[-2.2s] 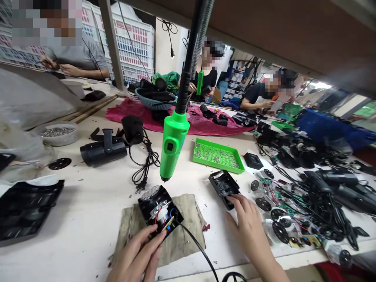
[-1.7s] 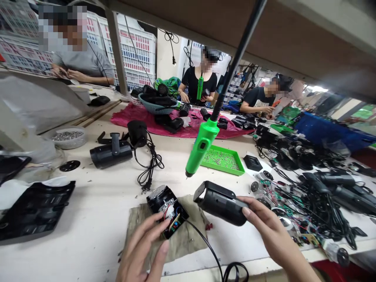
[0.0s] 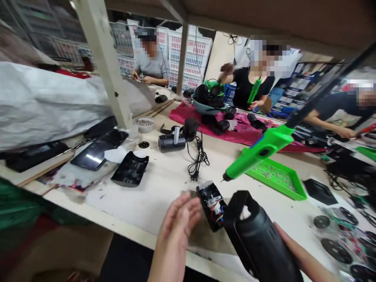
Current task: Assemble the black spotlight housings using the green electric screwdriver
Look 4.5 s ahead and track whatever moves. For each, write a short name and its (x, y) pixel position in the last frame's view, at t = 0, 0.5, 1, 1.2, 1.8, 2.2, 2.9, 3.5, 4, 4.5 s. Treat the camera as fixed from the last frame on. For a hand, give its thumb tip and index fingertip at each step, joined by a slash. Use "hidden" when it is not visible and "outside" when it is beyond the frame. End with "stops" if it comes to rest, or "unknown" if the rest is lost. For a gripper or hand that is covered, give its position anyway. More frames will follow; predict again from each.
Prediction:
black housing cover with bracket: (254, 218) (215, 202) (216, 209) (222, 210) (234, 207) (231, 206) (235, 202) (233, 214) (247, 221) (240, 222)
black housing half with wiring and power cord: (213, 205) (205, 211) hidden hidden hidden hidden hidden hidden hidden hidden
left hand: (189, 207)/(194, 194) (189, 199)/(192, 190) (217, 201)/(207, 188) (227, 201)/(209, 187) (234, 201)/(218, 187) (233, 196)/(217, 184) (241, 208)/(213, 184) (223, 221)/(216, 202) (241, 237)/(222, 196) (239, 230)/(228, 204)

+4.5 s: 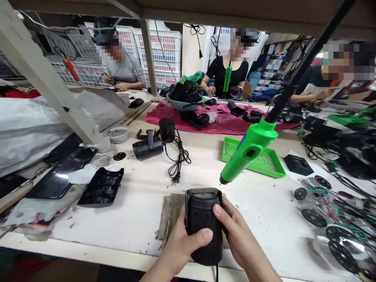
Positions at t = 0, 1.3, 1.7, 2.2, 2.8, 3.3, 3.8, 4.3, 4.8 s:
black housing cover with bracket: (204, 225) (199, 217) (195, 217) (199, 220) (198, 217) (196, 215) (194, 211) (194, 211) (197, 209)
left hand: (211, 230)/(205, 203) (200, 216)/(194, 200) (195, 217)/(196, 208) (198, 220)/(197, 204) (199, 215)/(196, 200) (194, 211)/(194, 200) (190, 204)/(192, 199) (190, 204)/(192, 198) (194, 203)/(193, 197)
right hand: (213, 204)/(206, 192) (233, 229)/(233, 233) (228, 221)/(227, 226) (222, 206)/(220, 209) (213, 197)/(209, 197) (220, 205)/(206, 198) (248, 197)/(246, 194) (236, 207)/(236, 211) (216, 216)/(213, 218)

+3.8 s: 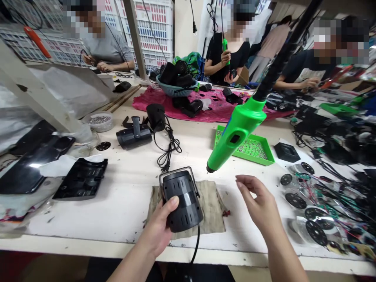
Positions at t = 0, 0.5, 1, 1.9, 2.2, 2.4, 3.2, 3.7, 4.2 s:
black housing cover with bracket: (182, 201) (182, 200) (184, 199) (182, 200) (182, 200) (183, 201) (138, 199) (105, 219) (103, 221)
left hand: (176, 194)/(181, 188) (176, 194)/(180, 188) (181, 193)/(182, 187) (180, 193)/(180, 185) (180, 193)/(181, 186) (182, 195)/(181, 186) (132, 193)/(146, 187) (96, 214)/(109, 206) (97, 215)/(105, 208)
right hand: (236, 185)/(234, 181) (224, 194)/(224, 198) (203, 205)/(200, 206) (211, 225)/(200, 208) (209, 211)/(199, 208) (209, 211)/(202, 210) (189, 207)/(189, 207) (151, 232)/(146, 238) (153, 233)/(144, 233)

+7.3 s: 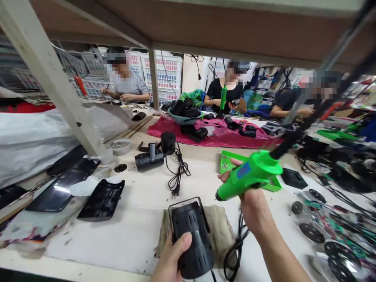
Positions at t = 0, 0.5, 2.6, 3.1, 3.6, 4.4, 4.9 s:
black housing cover with bracket: (192, 239) (197, 238) (200, 231) (198, 230) (196, 232) (196, 227) (187, 232)
green electric screwdriver: (249, 175) (295, 213) hidden hidden (287, 270) (300, 277) (308, 281)
left hand: (190, 228)/(185, 215) (203, 230)/(191, 216) (207, 228)/(198, 213) (205, 226)/(197, 213) (199, 224)/(194, 214) (196, 217)/(194, 214) (181, 226)/(190, 224)
right hand: (243, 186)/(231, 162) (344, 235)/(280, 192) unknown

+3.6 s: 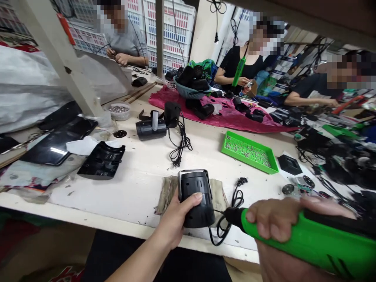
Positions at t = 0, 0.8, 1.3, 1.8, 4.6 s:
black housing cover with bracket: (196, 198) (196, 194) (188, 197) (193, 197) hidden
green electric screwdriver: (305, 235) (316, 241) (322, 245) (293, 243) (293, 201)
left hand: (201, 191)/(194, 183) (198, 185)/(195, 183) (183, 191)/(190, 191) (195, 192)/(193, 188) (150, 216)/(157, 206)

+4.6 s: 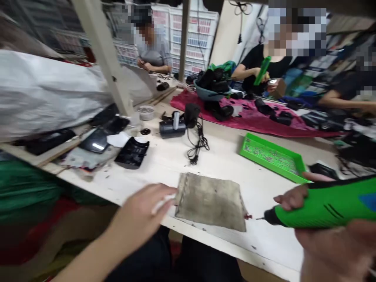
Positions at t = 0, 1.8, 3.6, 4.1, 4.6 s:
green electric screwdriver: (323, 205) hidden (314, 152) (335, 160) (275, 130)
assembled black spotlight with bracket: (173, 127) (173, 127) (182, 122) (209, 128) (250, 188)
left hand: (171, 201)/(176, 194) (238, 206)/(241, 208) (185, 125)/(175, 102) (207, 140)/(208, 79) (238, 200)/(289, 151)

